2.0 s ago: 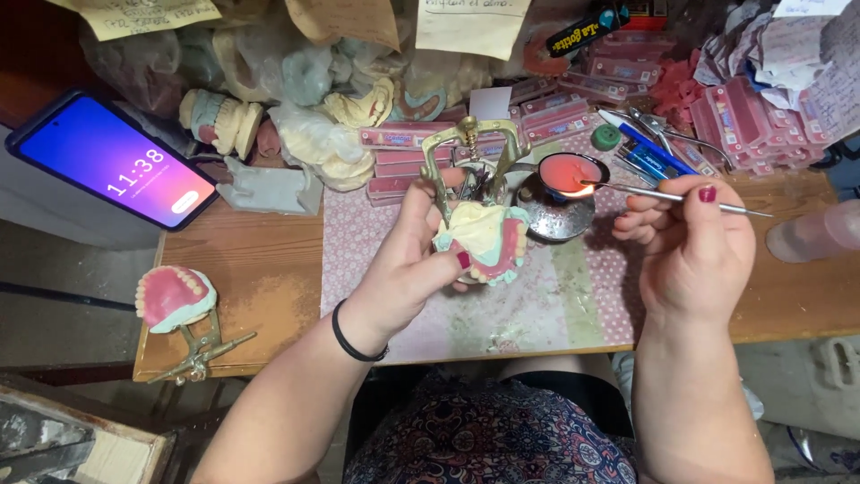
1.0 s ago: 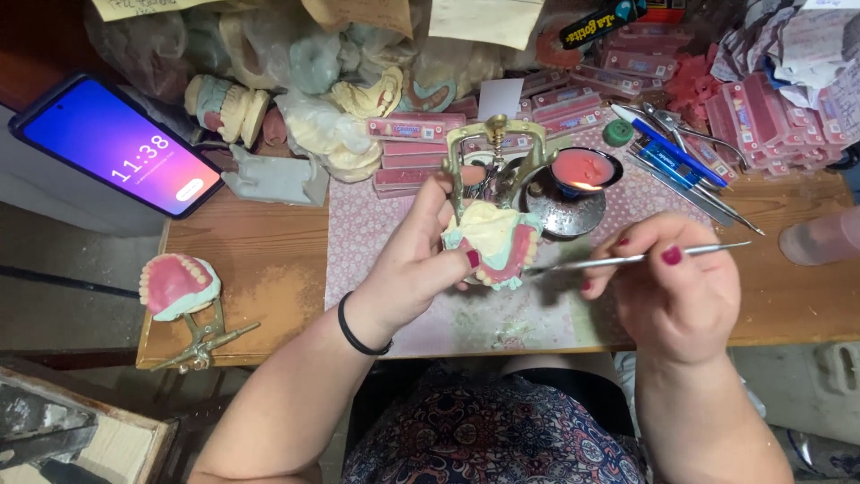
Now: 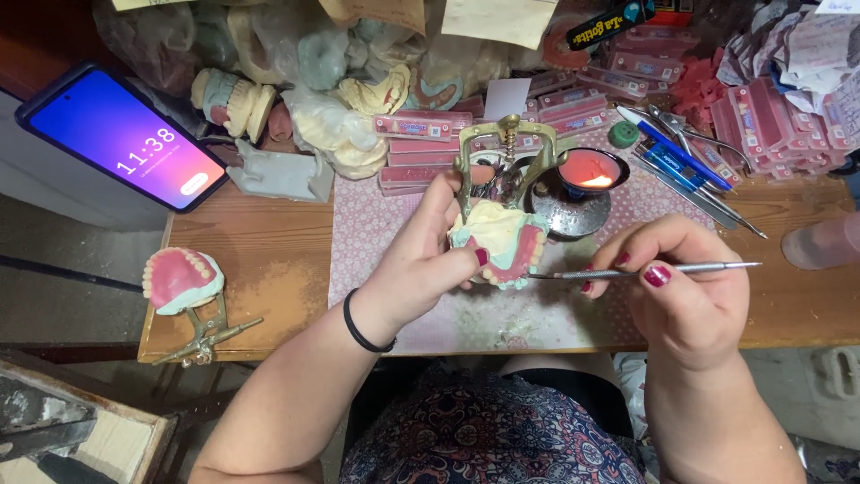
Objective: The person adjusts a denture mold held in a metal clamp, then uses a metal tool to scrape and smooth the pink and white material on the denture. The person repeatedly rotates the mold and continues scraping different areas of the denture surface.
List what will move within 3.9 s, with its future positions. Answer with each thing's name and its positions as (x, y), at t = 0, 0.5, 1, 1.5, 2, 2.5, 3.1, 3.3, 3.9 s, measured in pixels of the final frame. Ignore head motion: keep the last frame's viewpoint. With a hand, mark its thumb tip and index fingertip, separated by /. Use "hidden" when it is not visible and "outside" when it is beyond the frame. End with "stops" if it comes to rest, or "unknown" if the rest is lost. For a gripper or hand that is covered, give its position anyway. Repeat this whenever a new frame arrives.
lower denture mold on brass articulator: (500, 223) (499, 221) (498, 221) (504, 212) (481, 242) (495, 301) (511, 339) (512, 335) (507, 270)
metal wax spatula: (642, 272) (649, 285) (646, 292) (711, 221) (649, 273) (604, 290) (589, 301) (599, 313) (686, 203)
left hand: (480, 252)/(493, 176) (480, 255)/(491, 174) (479, 253)/(491, 173) (496, 270)/(489, 175) (487, 308)/(458, 226) (494, 362)/(470, 273) (514, 364)/(509, 312) (516, 359)/(509, 308) (515, 303)/(504, 245)
right hand: (648, 270)/(630, 267) (659, 286)/(634, 277) (651, 294)/(627, 282) (754, 215)/(707, 211) (616, 312)/(623, 283) (524, 342)/(582, 319) (538, 359)/(587, 330) (567, 350)/(587, 308) (697, 189)/(668, 188)

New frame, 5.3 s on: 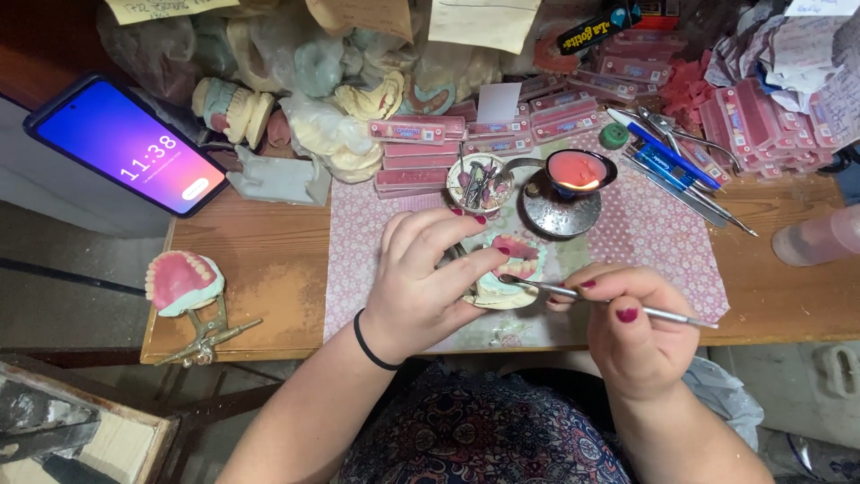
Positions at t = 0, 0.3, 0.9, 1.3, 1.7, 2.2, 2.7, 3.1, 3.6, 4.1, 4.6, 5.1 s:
lower denture mold on brass articulator: (501, 272) (502, 271) (499, 275) (501, 277) (502, 281) (502, 281) (502, 284) (502, 285) (499, 283) (498, 289) (500, 297) (499, 297)
metal wax spatula: (609, 301) (606, 319) (684, 207) (671, 205) (640, 269) (631, 298) (641, 300) (649, 304) (688, 192) (701, 211) (655, 276) (665, 289)
left hand: (512, 297)/(499, 254) (508, 296)/(497, 253) (512, 296)/(496, 250) (513, 297)/(500, 251) (508, 294)/(502, 255) (500, 294)/(499, 253) (498, 297)/(497, 253) (497, 299)/(499, 254) (499, 303)/(496, 254) (498, 309)/(498, 260) (498, 320)/(504, 270) (497, 317)/(503, 271)
right hand: (617, 305)/(591, 292) (610, 321)/(586, 307) (696, 191)/(668, 192) (684, 189)/(659, 194) (661, 260)/(635, 262) (635, 302)/(617, 287) (638, 299)/(623, 290) (642, 301)/(628, 295) (700, 174)/(679, 181) (706, 199)/(683, 201) (653, 273)/(632, 265) (652, 288)/(636, 278)

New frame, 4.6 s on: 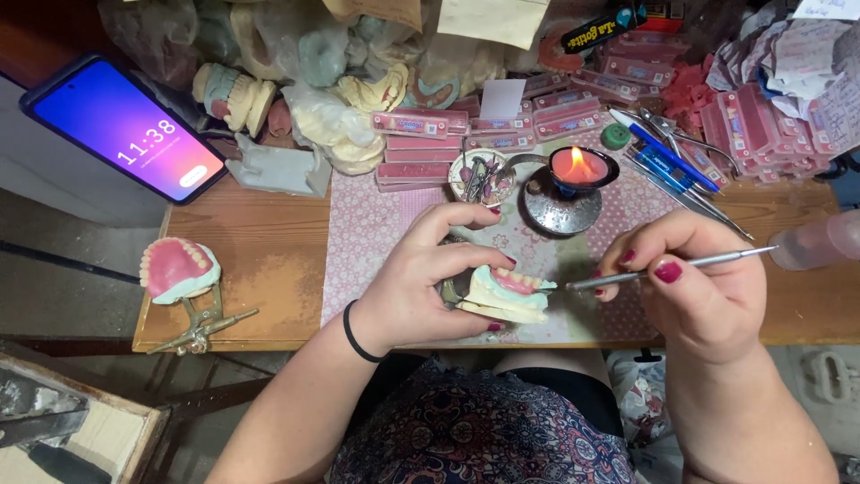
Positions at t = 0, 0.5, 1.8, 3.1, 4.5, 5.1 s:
lower denture mold on brass articulator: (503, 290) (502, 290) (503, 287) (511, 302) (489, 284) (486, 286)
metal wax spatula: (658, 272) (669, 284) (612, 293) (579, 282) (669, 212) (601, 329)
left hand: (499, 314)/(508, 263) (498, 311)/(506, 264) (497, 313)/(500, 256) (511, 324)/(522, 273) (493, 309)/(488, 273) (492, 305)/(489, 269)
right hand: (656, 268)/(635, 261) (656, 282)/(640, 273) (629, 293)/(602, 286) (514, 335)/(571, 317) (670, 211)/(651, 196) (604, 333)/(578, 316)

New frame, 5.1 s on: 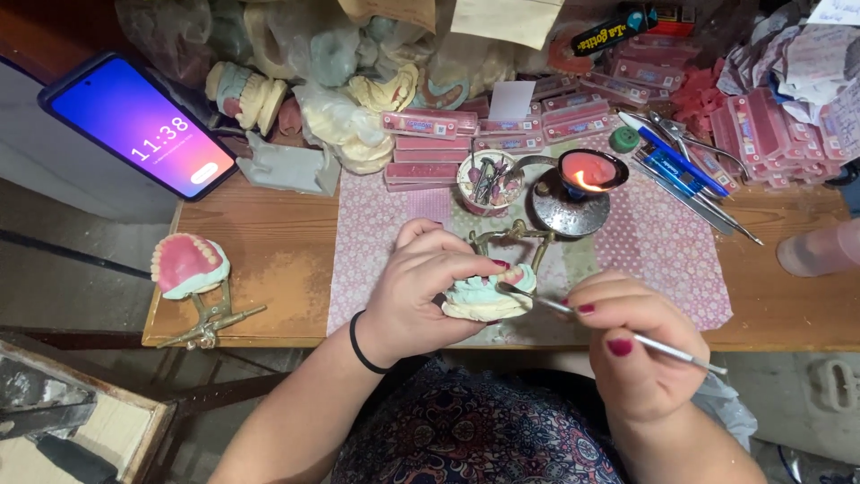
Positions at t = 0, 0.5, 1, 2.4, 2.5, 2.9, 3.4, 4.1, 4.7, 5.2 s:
lower denture mold on brass articulator: (494, 285) (494, 284) (495, 286) (493, 296) (493, 296) (493, 297) (493, 294) (493, 295) (494, 301) (496, 303)
metal wax spatula: (611, 329) (597, 355) (682, 205) (626, 312) (631, 310) (677, 256) (675, 203) (672, 240) (636, 294) (646, 294)
left hand: (500, 305)/(498, 268) (499, 310)/(497, 268) (489, 319)/(497, 269) (480, 325)/(502, 275) (480, 325)/(501, 276) (477, 325)/(501, 277) (476, 325)/(497, 276) (479, 325)/(498, 275) (482, 330)/(501, 281) (492, 331)/(503, 286)
right hand: (614, 334)/(588, 316) (595, 364)/(566, 341) (693, 205)/(677, 194) (622, 319)/(606, 306) (628, 314)/(613, 303) (672, 261)/(662, 254) (684, 200)/(670, 193) (685, 233)/(663, 234) (637, 298)/(620, 290) (644, 298)/(628, 294)

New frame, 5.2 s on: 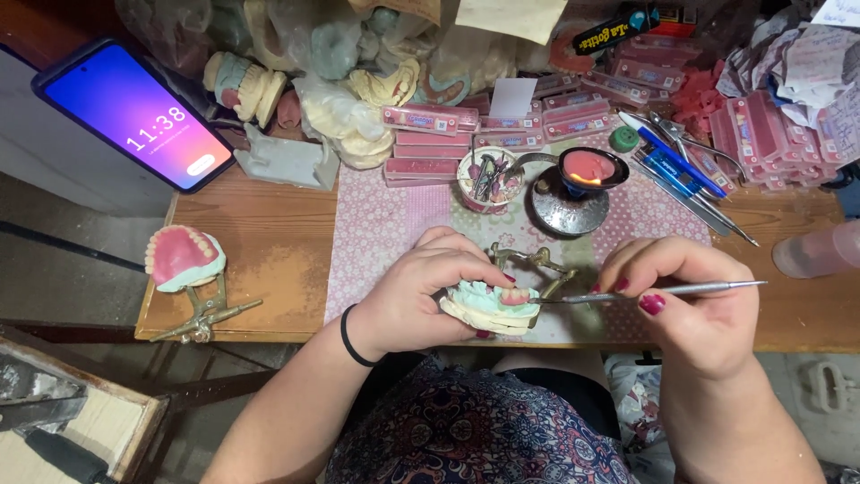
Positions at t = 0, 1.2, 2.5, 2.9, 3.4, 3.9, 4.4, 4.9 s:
metal wax spatula: (648, 292) (666, 248) (651, 296) (711, 199) (692, 194) (628, 309) (640, 310) (651, 286)
right hand: (646, 296)/(629, 291) (692, 237)/(668, 242) (643, 291)/(630, 298) (728, 193)/(708, 190) (712, 181)/(688, 184) (642, 316)/(613, 303) (647, 311)/(625, 302) (654, 286)/(640, 272)

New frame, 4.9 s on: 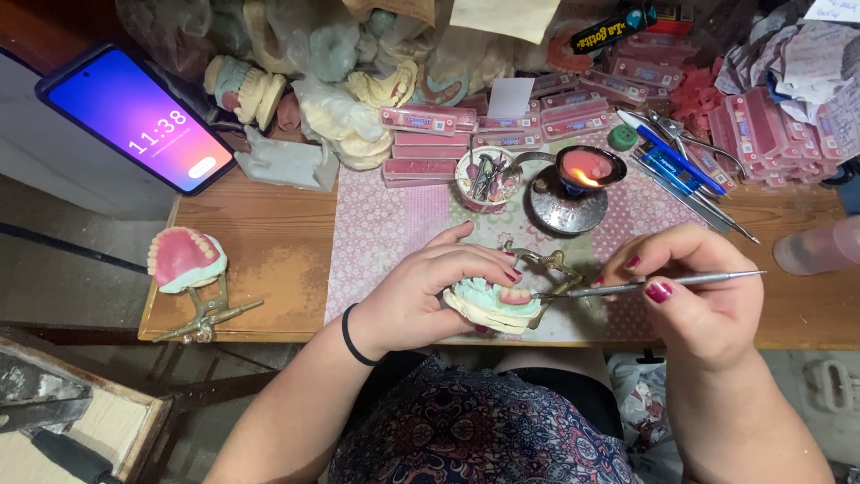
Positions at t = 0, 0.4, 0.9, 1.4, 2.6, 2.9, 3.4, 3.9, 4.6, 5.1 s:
lower denture mold on brass articulator: (499, 298) (500, 299) (497, 298) (492, 293) (478, 224) (482, 232) (482, 241) (486, 246) (485, 246) (456, 226)
metal wax spatula: (648, 284) (653, 285) (582, 283) (576, 286) (691, 211) (684, 212) (690, 235) (619, 270) (631, 290) (666, 226)
left hand: (496, 325)/(505, 281) (494, 319)/(506, 285) (479, 316)/(500, 297) (487, 342)/(466, 297) (495, 295)/(450, 196) (492, 301)/(457, 201) (495, 309)/(456, 200) (493, 315)/(458, 204) (491, 317)/(457, 209) (477, 297)/(425, 200)
right hand: (651, 284)/(637, 269) (656, 283)/(646, 268) (517, 363)/(570, 321) (499, 365)/(565, 320) (691, 204)/(676, 197) (685, 200)/(667, 196) (697, 228)/(676, 224) (624, 273)/(604, 263) (632, 293)/(618, 279) (683, 207)/(669, 222)

